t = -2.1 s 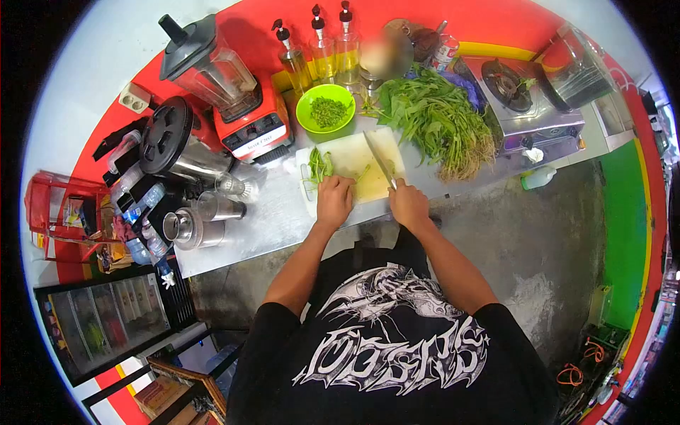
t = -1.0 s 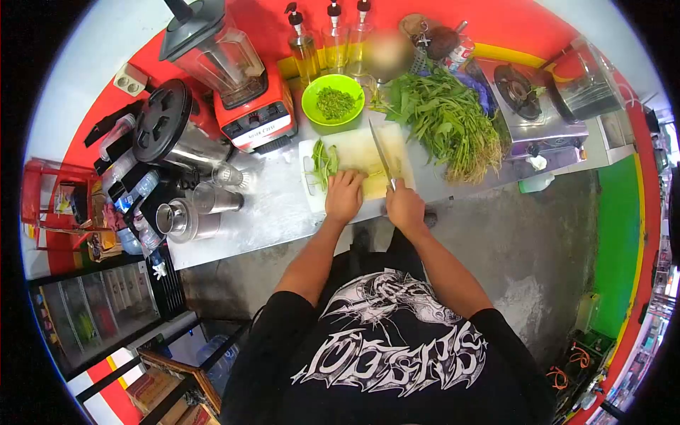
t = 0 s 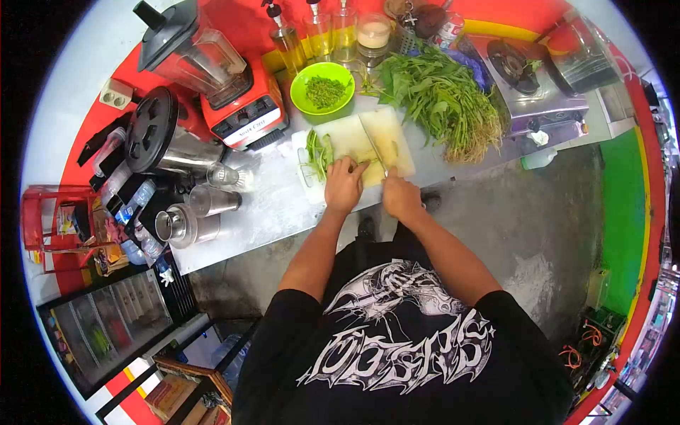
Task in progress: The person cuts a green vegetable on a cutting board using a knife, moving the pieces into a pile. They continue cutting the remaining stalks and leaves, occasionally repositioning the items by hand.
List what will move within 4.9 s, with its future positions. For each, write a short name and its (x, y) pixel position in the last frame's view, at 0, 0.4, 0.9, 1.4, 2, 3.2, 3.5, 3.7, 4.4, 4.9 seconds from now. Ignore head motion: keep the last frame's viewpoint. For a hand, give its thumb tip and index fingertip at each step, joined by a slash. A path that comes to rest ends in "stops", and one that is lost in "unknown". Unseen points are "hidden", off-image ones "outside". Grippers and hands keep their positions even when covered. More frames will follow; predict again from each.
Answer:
kitchen knife: (374, 147) (373, 145) (371, 144) (372, 145) (368, 147) (363, 148) stops
right hand: (388, 180)/(395, 175) (384, 180)/(393, 174) (384, 177)/(389, 172) (383, 181)/(389, 174) (380, 182)/(387, 178) (377, 181)/(383, 181) stops

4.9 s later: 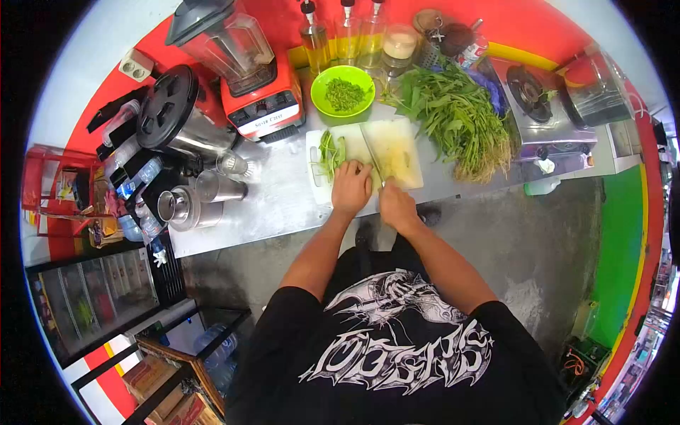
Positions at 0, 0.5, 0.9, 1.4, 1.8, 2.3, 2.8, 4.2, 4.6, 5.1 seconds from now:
kitchen knife: (373, 155) (370, 152) (368, 149) (368, 152) (366, 151) (394, 150) (395, 154) (372, 158) (372, 160) (367, 157)
right hand: (385, 192)/(390, 188) (381, 184)/(388, 180) (383, 191)/(388, 181) (382, 190)/(385, 179) (381, 185)/(384, 179) (400, 182)/(408, 178) (401, 187)/(411, 182) (382, 192)/(388, 187) (386, 196)/(391, 192) (384, 192)/(387, 187)

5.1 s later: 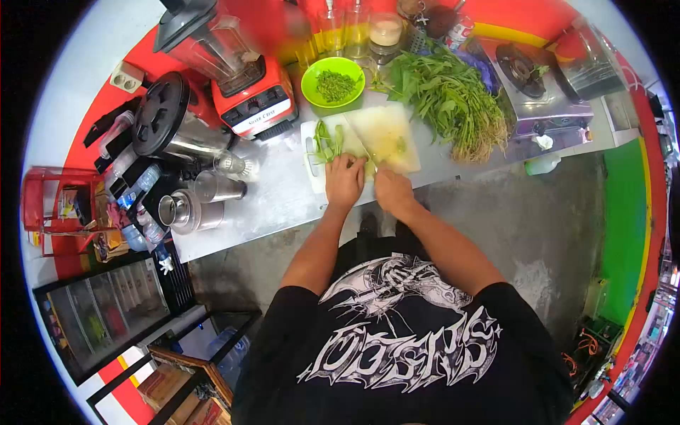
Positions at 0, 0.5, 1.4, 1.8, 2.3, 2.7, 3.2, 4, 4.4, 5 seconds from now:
kitchen knife: (362, 145) (361, 142) (362, 146) (362, 149) (361, 149) (359, 148) (358, 147) (395, 137) (394, 138) (383, 138)
right hand: (382, 178)/(385, 173) (380, 178)/(383, 171) (381, 183)/(384, 176) (381, 182)/(384, 175) (381, 183)/(383, 176) (380, 184)/(383, 175) (375, 178)/(381, 174) (412, 167)/(416, 163) (411, 168)/(415, 161) (390, 163)/(400, 161)

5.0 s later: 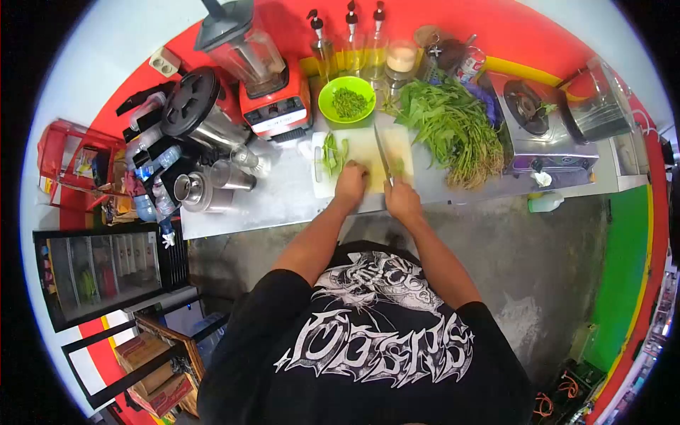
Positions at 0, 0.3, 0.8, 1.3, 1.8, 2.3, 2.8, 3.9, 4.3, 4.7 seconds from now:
kitchen knife: (384, 156) (369, 159) (367, 158) (367, 162) (363, 160) (364, 159) (363, 160) (364, 166) stops
right hand: (385, 180)/(396, 180) (374, 183)/(384, 182) (375, 189)/(381, 183) (375, 197)/(380, 187) (375, 197)/(378, 187) (374, 199)/(378, 191) (374, 193)/(378, 188) (377, 199)/(381, 190) stops

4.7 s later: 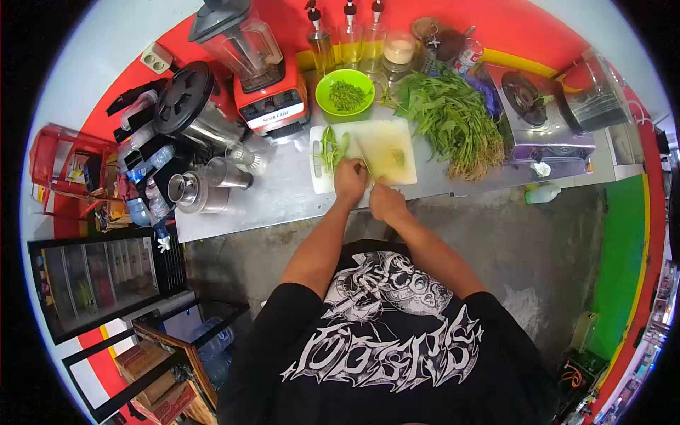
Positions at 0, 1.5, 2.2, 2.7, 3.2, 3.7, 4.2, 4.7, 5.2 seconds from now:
kitchen knife: (364, 159) (385, 152) (379, 158) (380, 164) (396, 154) (400, 157) (393, 154) (387, 155) (388, 159)
left hand: (363, 166)/(361, 161) (320, 173)/(316, 169) (321, 165)/(317, 167) (320, 165)/(318, 167) (329, 176)/(327, 175) (345, 179)/(343, 175) (355, 185)/(361, 167) (359, 178)/(363, 164) (369, 179)/(381, 168)
right hand: (379, 196)/(381, 187) (383, 180)/(392, 182) (386, 189)/(393, 189) (386, 194)/(395, 193) (398, 182)/(407, 188) (406, 182)/(413, 187) (403, 180)/(409, 184) (396, 181)/(403, 182) (396, 186)/(402, 188)

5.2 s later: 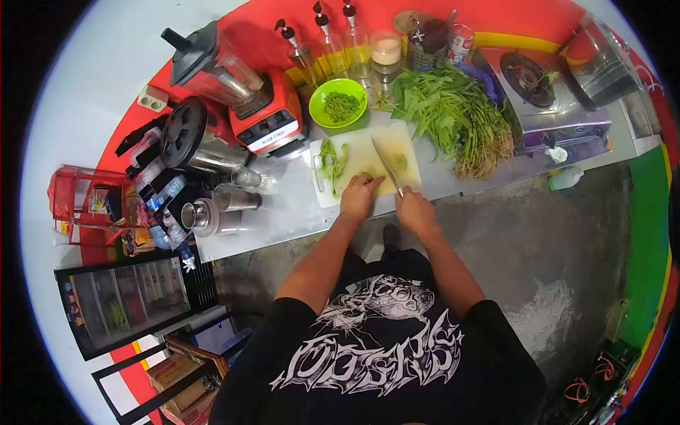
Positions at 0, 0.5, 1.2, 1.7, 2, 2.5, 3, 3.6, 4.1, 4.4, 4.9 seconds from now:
kitchen knife: (387, 166) (381, 161) (380, 163) (378, 162) stops
left hand: (370, 189)/(381, 176) (368, 192)/(380, 178) (365, 189)/(377, 178) (369, 184)/(375, 181) (368, 187)/(373, 182) (366, 195)/(374, 184) (367, 196)/(373, 185) (368, 198)/(374, 183) stops
right hand: (398, 193)/(406, 194) (393, 191)/(400, 188) (397, 196)/(399, 187) (395, 197)/(399, 190) (395, 198)/(399, 191) (388, 194)/(395, 188) (390, 195)/(395, 184) (385, 189)/(394, 184) (387, 195)/(392, 188) (386, 197)/(389, 187) (386, 197)/(390, 193)

